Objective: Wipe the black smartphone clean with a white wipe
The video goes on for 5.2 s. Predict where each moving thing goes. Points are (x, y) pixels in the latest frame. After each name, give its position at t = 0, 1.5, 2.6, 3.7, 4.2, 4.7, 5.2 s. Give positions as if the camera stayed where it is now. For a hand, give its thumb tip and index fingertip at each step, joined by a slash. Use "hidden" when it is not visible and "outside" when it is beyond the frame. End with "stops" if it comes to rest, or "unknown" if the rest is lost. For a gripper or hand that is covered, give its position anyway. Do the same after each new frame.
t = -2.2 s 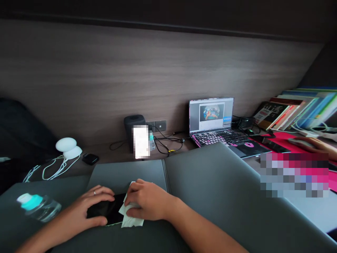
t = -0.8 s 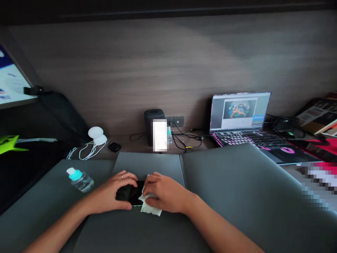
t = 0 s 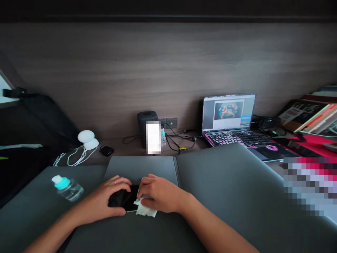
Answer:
white wipe: (145, 206) (146, 204) (143, 201) (151, 192) (147, 198) (135, 208) (137, 211)
right hand: (141, 204)/(137, 201) (141, 203)/(139, 201) (142, 216)/(137, 199) (152, 199)/(148, 200) (145, 201)/(145, 203) (137, 212)/(133, 207) (135, 213)/(136, 209)

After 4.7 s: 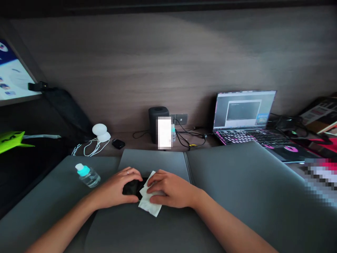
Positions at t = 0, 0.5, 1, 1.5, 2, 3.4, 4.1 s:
left hand: (134, 196)/(142, 182) (135, 196)/(143, 183) (137, 193)/(143, 184) (134, 198)/(139, 188) stops

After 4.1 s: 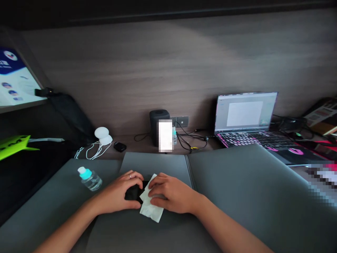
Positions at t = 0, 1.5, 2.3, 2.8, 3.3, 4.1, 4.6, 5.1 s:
white wipe: (152, 202) (159, 204) (153, 197) (153, 202) (155, 196) (154, 201) stops
right hand: (153, 203)/(150, 200) (154, 196)/(154, 200) (155, 206)/(149, 197) (153, 208)/(149, 198) (156, 206)/(151, 195) (154, 211)/(150, 197) stops

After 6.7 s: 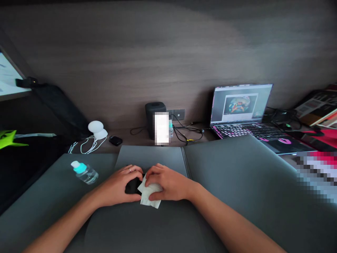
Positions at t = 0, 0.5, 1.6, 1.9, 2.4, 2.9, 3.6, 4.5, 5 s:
white wipe: (150, 193) (149, 192) (152, 193) (152, 194) (161, 191) (151, 192) (151, 193) (151, 191) (154, 193)
right hand: (150, 201)/(145, 188) (151, 200)/(145, 188) (151, 195)/(150, 191) (148, 193)/(151, 193) (151, 190)/(154, 190) (150, 193)/(150, 191) (149, 194)/(150, 193) (149, 192)/(148, 191) (149, 194)/(150, 193)

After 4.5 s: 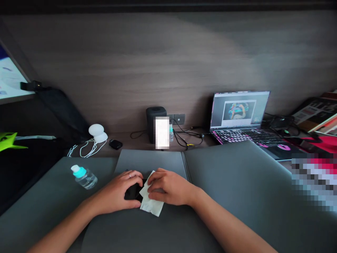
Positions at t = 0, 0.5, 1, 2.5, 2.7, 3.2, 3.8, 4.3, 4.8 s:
white wipe: (151, 197) (154, 199) (154, 201) (151, 201) (159, 199) (164, 196) (179, 188) (174, 183) (167, 187)
left hand: (136, 201)/(141, 189) (136, 201)/(141, 189) (137, 202)/(141, 188) (137, 202)/(141, 189) (136, 202)/(141, 189) (136, 200)/(140, 189) (132, 198)/(139, 182) (134, 198)/(140, 184) (134, 198)/(140, 185)
right hand: (149, 198)/(148, 197) (148, 200)/(150, 200) (147, 202)/(150, 200) (148, 201)/(148, 201) (149, 200)/(152, 197) (158, 198)/(158, 196) (174, 191)/(171, 190) (166, 173)/(163, 176) (160, 177)/(154, 175)

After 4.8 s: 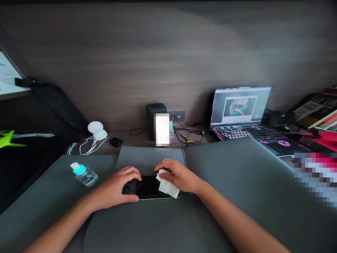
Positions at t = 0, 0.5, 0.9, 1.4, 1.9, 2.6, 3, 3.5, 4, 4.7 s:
white wipe: (168, 184) (171, 189) (166, 170) (162, 191) (167, 188) (159, 189) (157, 186) (155, 189) (144, 188) (139, 187)
left hand: (136, 195)/(141, 182) (135, 195)/(142, 182) (136, 195)/(142, 182) (135, 196)/(142, 182) (135, 196)/(142, 182) (136, 195)/(139, 184) (136, 195)/(139, 185) (137, 195)/(140, 185) (136, 196)/(143, 178) (139, 200)/(147, 171)
right hand: (161, 174)/(155, 172) (165, 198)/(165, 178) (165, 167)/(163, 168) (159, 194)/(168, 193) (165, 190)/(169, 189) (159, 190)/(159, 191) (159, 185)/(158, 189) (151, 191)/(150, 191) (148, 194)/(143, 190) (142, 209)/(140, 193)

